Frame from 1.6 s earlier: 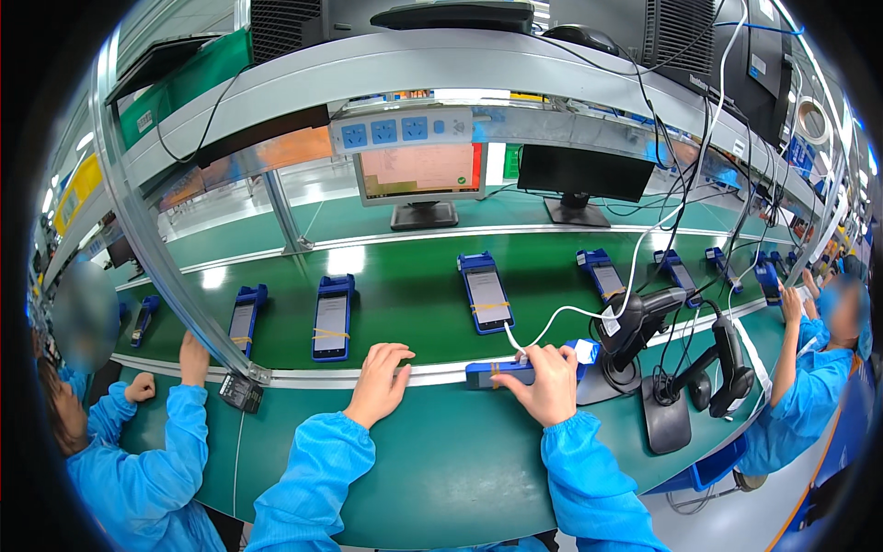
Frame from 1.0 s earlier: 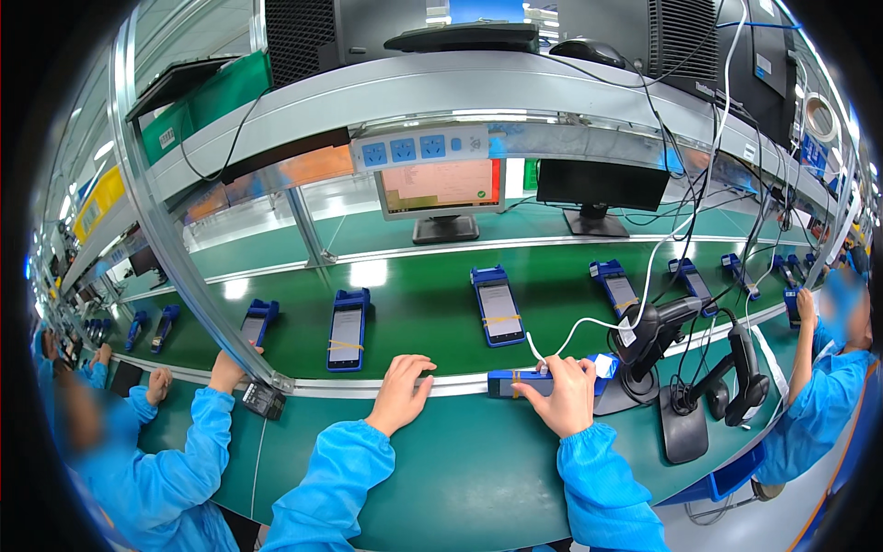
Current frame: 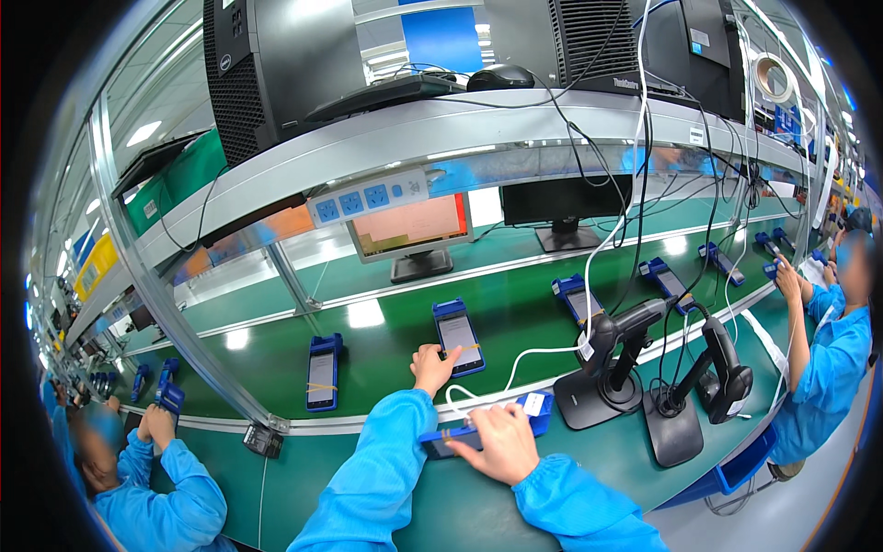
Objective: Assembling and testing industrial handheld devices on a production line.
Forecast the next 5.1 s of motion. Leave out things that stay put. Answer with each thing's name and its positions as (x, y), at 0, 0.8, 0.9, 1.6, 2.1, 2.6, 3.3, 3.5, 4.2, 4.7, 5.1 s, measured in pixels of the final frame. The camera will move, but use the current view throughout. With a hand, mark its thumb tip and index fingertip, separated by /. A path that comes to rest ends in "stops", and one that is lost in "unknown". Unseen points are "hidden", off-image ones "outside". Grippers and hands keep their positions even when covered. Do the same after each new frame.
blue handheld terminal: (487, 429) (452, 481) (451, 481) (443, 477) (446, 471) (443, 467) (442, 469) (441, 470) (370, 452) (343, 373) (353, 366)
blue handheld terminal: (458, 337) (454, 419) (454, 423) (449, 430) (429, 422) (429, 422) (429, 422) (429, 422) (429, 422) (419, 435) (411, 433)
white plug-in cable: (527, 352) (492, 406) (492, 408) (496, 418) (497, 417) (502, 420) (505, 419) (505, 419) (523, 356) (512, 359) (502, 363)
left hand: (461, 349)/(441, 350) (427, 434)/(430, 416) (426, 441)/(431, 422) (427, 453)/(432, 431) (425, 491)/(423, 457) (445, 511)/(445, 478) (445, 503)/(447, 487) (446, 501)/(446, 487) (363, 472)/(366, 451) (348, 377)/(348, 375) (357, 367)/(354, 367)
right hand: (452, 443)/(470, 421) (420, 500)/(436, 483) (421, 500)/(436, 484) (435, 488)/(445, 484) (435, 491)/(442, 485) (437, 492)/(442, 486) (438, 491)/(443, 487) (438, 491)/(442, 487) (440, 421)/(455, 420) (431, 434)/(446, 431) (429, 438)/(444, 435)

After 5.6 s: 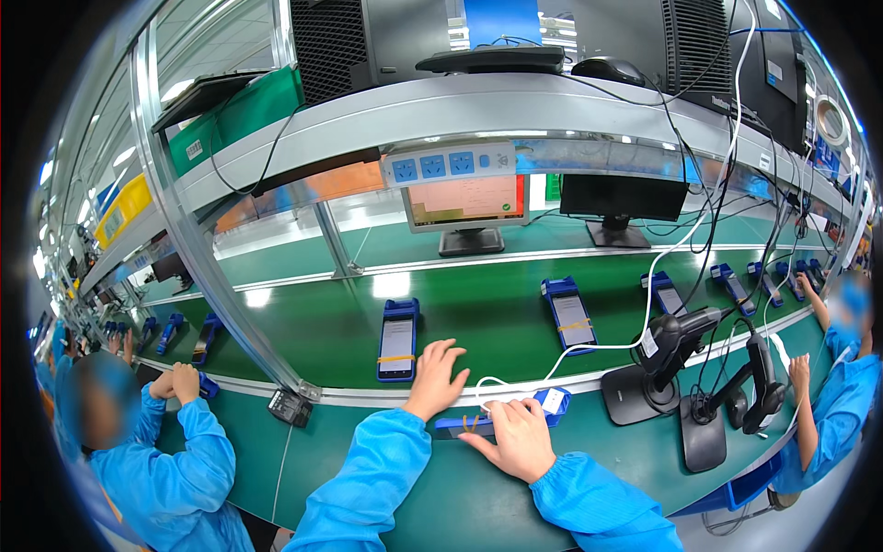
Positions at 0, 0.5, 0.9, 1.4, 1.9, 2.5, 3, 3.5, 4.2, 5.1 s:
blue handheld terminal: (502, 417) (546, 424) (595, 396) (596, 400) (577, 429) (580, 438) (557, 463) (558, 465) (537, 460) (534, 460)
blue handheld terminal: (568, 315) (568, 315) (568, 315) (568, 315) (568, 315) (572, 327) (598, 402) (569, 410) (546, 406) (546, 406)
white plug-in cable: (568, 349) (593, 354) (605, 344) (601, 349) (568, 369) (562, 367) (550, 401) (557, 408) (562, 409) (566, 409)
left hand: (466, 374)/(461, 351) (478, 380)/(473, 361) (476, 381)/(472, 363) (493, 374)/(489, 360) (533, 339)/(520, 336) (496, 329)/(495, 322) (482, 417)/(491, 399) (483, 432)/(493, 412) (491, 497)/(498, 472) (494, 489)/(497, 473)
right hand: (471, 429)/(488, 411) (503, 450)/(521, 422) (544, 421)/(561, 393) (532, 429)/(550, 399) (494, 461)/(508, 434) (488, 462)/(504, 437) (472, 486)/(496, 469) (479, 481)/(497, 474) (493, 474)/(501, 471) (492, 474)/(504, 471)

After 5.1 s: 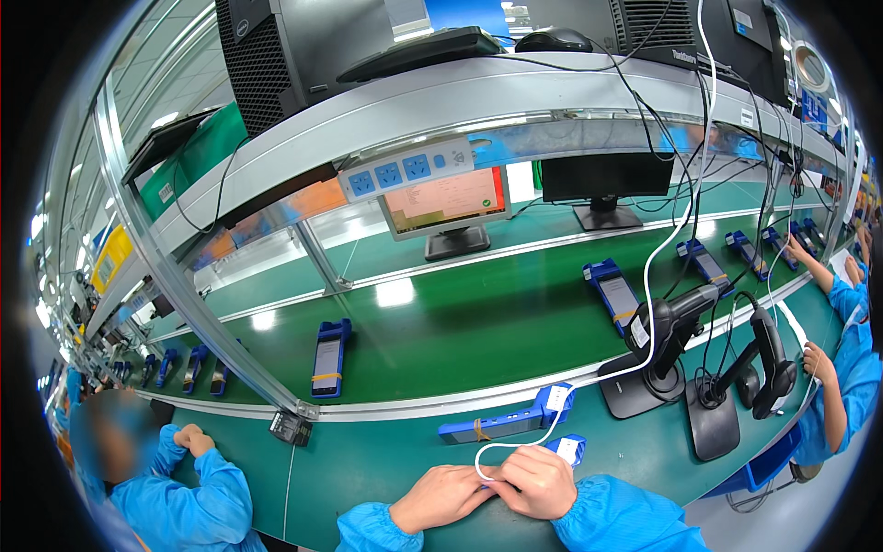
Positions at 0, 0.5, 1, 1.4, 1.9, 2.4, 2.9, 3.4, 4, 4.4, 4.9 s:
blue handheld terminal: (513, 471) (512, 476) (410, 452) (373, 369) (400, 347) (382, 356) stops
blue handheld terminal: (506, 420) (506, 420) (506, 420) (493, 432) (491, 430) (495, 434) (523, 424) (574, 390) (529, 431) (522, 446) (543, 437)
blue handheld terminal: (614, 295) (614, 295) (614, 295) (614, 295) (614, 295) (614, 295) (614, 295) (614, 295) (614, 295) (614, 295) (586, 309)
white plug-in cable: (559, 408) (593, 368) (572, 340) (564, 344) (562, 341) (561, 347) (573, 342) (592, 324) (563, 346) (535, 371) (525, 372)
left hand: (493, 494)/(496, 478) (500, 489)/(502, 471) (384, 450)/(390, 433) (377, 365)/(384, 363) (402, 343)/(405, 346) (410, 362)/(391, 339) (461, 383)/(454, 360) (460, 384)/(453, 364) (474, 378)/(470, 361) (524, 349)/(522, 340) (550, 323)/(530, 323)
right hand: (487, 481)/(499, 477) (505, 459)/(516, 458) (487, 407)/(502, 407) (484, 417)/(501, 415) (486, 418)/(501, 416) (481, 426)/(493, 418) (491, 437)/(503, 409) (538, 398)/(555, 374) (488, 449)/(499, 418) (464, 472)/(470, 442) (460, 475)/(467, 443)

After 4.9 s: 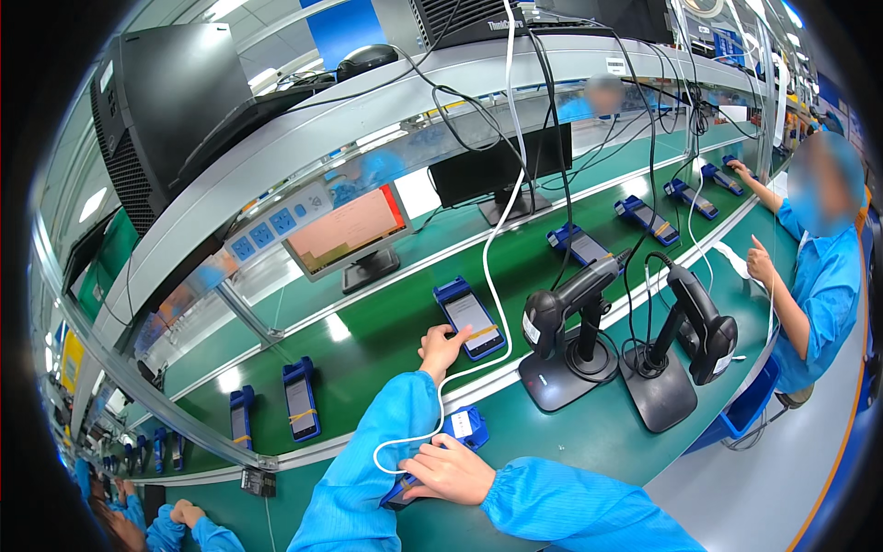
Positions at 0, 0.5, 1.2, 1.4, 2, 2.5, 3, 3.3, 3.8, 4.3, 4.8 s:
blue handheld terminal: (435, 458) (429, 469) (424, 495) (418, 498) (407, 500) (404, 500) (414, 499) (394, 522) (287, 415) (324, 387) (287, 402)
blue handheld terminal: (468, 317) (440, 350) (428, 430) (427, 432) (428, 434) (428, 434) (428, 434) (428, 434) (431, 432) (432, 433) (439, 430)
white plug-in cable: (441, 386) (438, 387) (451, 411) (452, 410) (456, 411) (464, 413) (475, 370) (478, 348) (464, 352) (467, 352) (476, 349)
left hand: (469, 327)/(452, 331) (420, 358)/(418, 349) (411, 451)/(411, 431) (412, 457)/(410, 432) (430, 520)/(428, 491) (435, 507)/(434, 490) (437, 507)/(433, 492) (407, 527)/(412, 509) (315, 423)/(315, 414) (342, 384)/(341, 383) (375, 403)/(362, 384)
right hand: (407, 497)/(402, 466) (405, 497)/(406, 470) (401, 512)/(421, 498) (406, 503)/(418, 500) (411, 500)/(419, 493) (417, 503)/(421, 496) (415, 467)/(424, 467) (409, 428)/(425, 423) (410, 437)/(422, 432) (413, 437)/(425, 433) (409, 458)/(421, 429)

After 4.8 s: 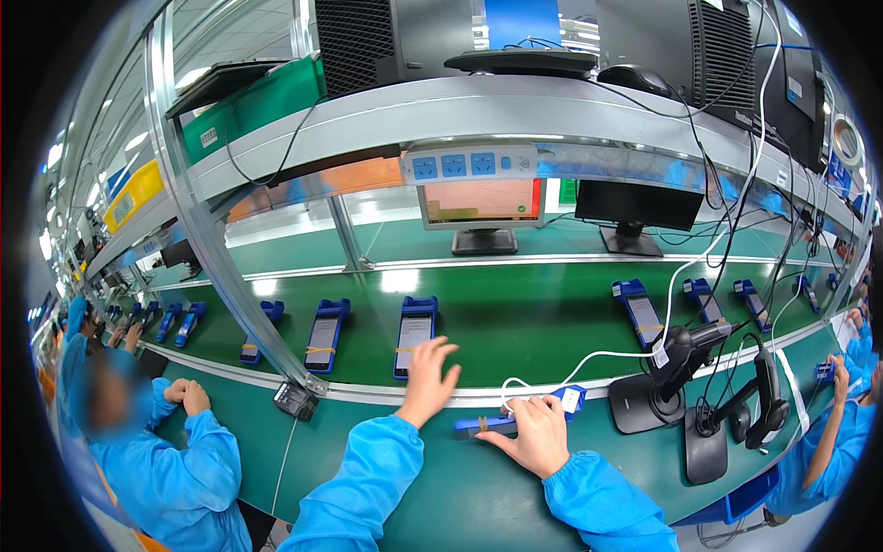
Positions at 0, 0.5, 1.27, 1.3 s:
blue handheld terminal: (520, 417) (565, 418) (556, 425) (551, 424)
left hand: (455, 369)/(452, 347) (483, 400)/(484, 380) stops
right hand: (482, 434)/(507, 410) (526, 439)/(552, 416) (521, 437)/(546, 413) (513, 439)/(538, 415)

